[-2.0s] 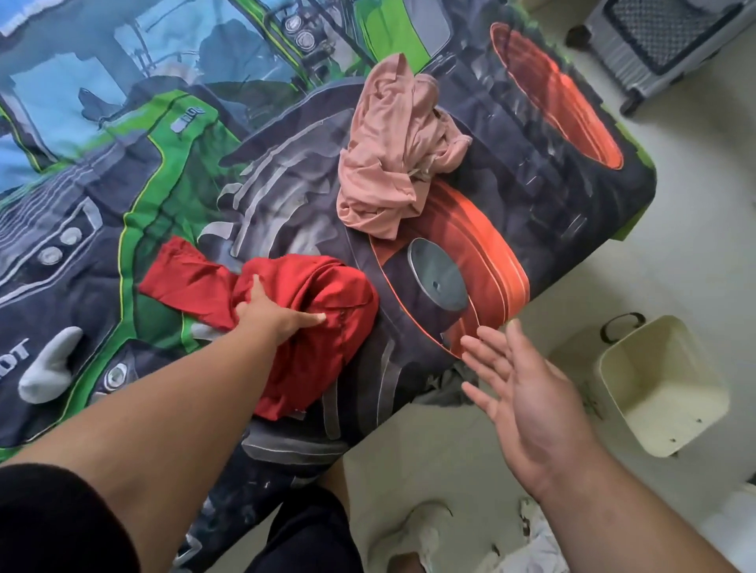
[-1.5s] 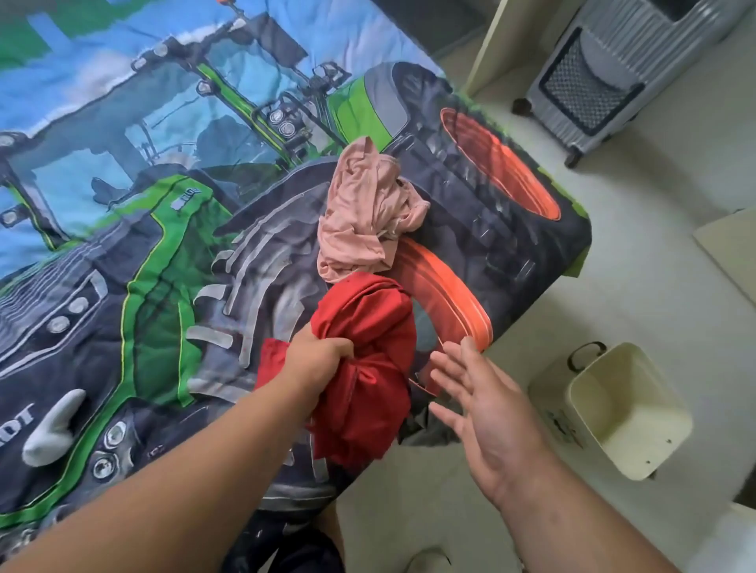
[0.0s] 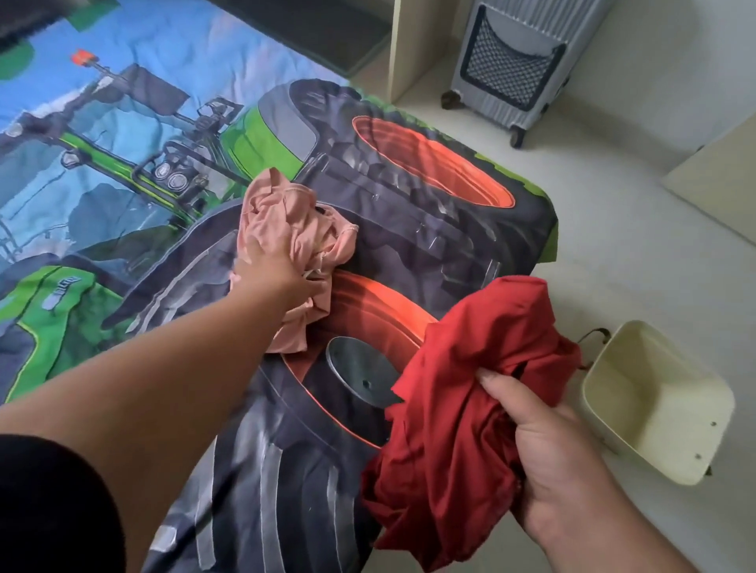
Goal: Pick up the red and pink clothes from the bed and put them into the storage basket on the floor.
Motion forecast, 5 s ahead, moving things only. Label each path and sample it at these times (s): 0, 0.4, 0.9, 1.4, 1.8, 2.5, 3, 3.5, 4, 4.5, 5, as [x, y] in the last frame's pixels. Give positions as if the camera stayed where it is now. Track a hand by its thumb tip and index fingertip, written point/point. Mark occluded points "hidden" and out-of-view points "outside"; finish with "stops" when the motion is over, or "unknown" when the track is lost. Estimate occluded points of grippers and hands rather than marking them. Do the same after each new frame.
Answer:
red garment: [467, 413] [476, 415] [487, 422] [521, 433] [682, 491] outside outside outside [707, 483] [643, 390] [620, 398]
pink garment: [293, 246] [302, 257] [299, 288] [395, 379] [704, 561] outside outside outside outside hidden hidden
left hand: [330, 289]/[288, 226] [324, 281]/[302, 280] [355, 314]/[311, 252] [402, 383]/[388, 339] [710, 530]/[669, 450] outside outside outside outside/[744, 366] [720, 364]/[703, 337] [677, 377]/[661, 347]
right hand: [473, 373]/[475, 354] [488, 372]/[495, 352] [523, 389]/[516, 363] [615, 429]/[613, 404] outside unknown

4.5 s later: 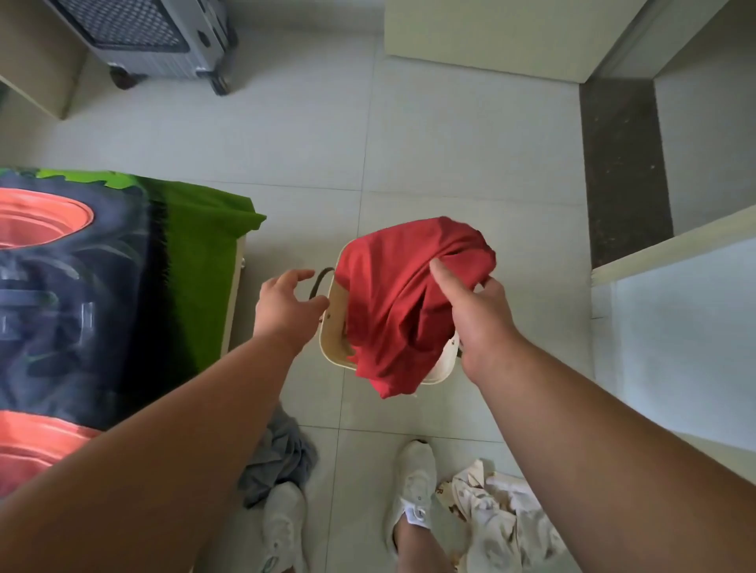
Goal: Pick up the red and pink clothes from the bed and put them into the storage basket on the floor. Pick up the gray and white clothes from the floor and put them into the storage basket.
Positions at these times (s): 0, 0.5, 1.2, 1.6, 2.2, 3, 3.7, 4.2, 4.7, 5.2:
red garment: [404, 298] [390, 333] stops
gray garment: [278, 455] [278, 455] [278, 455] [278, 455] [286, 455] [377, 546] [433, 547] outside outside hidden
white patterned garment: [502, 520] [502, 520] [502, 520] [502, 520] [502, 520] [502, 520] [503, 518] [491, 527] outside hidden
left hand: [322, 295]/[310, 268] [293, 331]/[279, 303] [231, 476]/[223, 443] [277, 474]/[260, 444] [293, 457]/[286, 442] [367, 536]/[362, 517] [415, 523]/[415, 514] [426, 552]/[425, 541] outside unknown
right hand: [428, 257]/[449, 271] [455, 305]/[440, 326] [399, 472]/[399, 466] [395, 453]/[393, 449] [399, 449]/[395, 450] [487, 549]/[477, 549] [471, 526]/[502, 511] [500, 538]/[512, 528] outside unknown

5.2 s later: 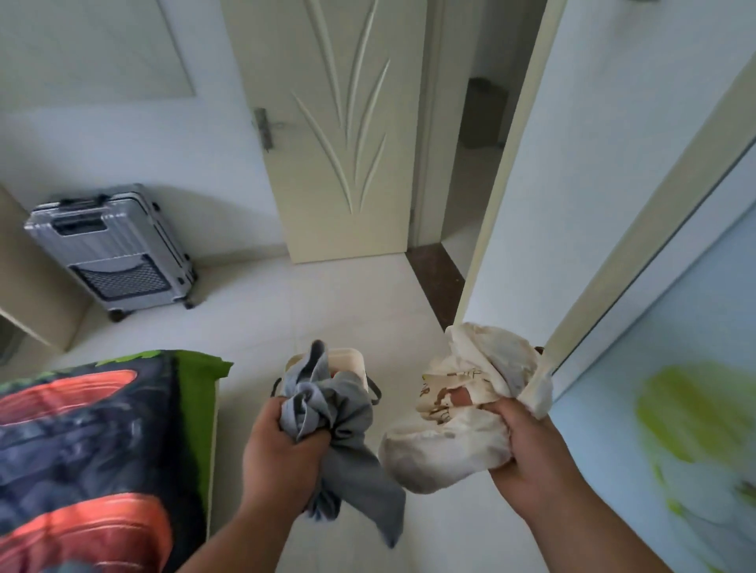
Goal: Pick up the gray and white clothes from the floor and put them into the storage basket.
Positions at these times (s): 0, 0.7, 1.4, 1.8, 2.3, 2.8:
gray garment: [340, 437] [253, 298] [261, 280] [242, 268] stops
white patterned garment: [470, 402] [408, 349] [387, 304] [358, 307] [311, 323] [285, 347]
left hand: [325, 434]/[314, 421] [275, 315]/[257, 308] [276, 302]/[265, 298] [270, 311]/[264, 312] [223, 359]/[213, 368] [222, 350]/[215, 355]
right hand: [480, 399]/[482, 374] [411, 339]/[417, 318] [387, 294]/[396, 278] [357, 298]/[365, 288] [310, 311]/[322, 313] [332, 290]/[337, 313]

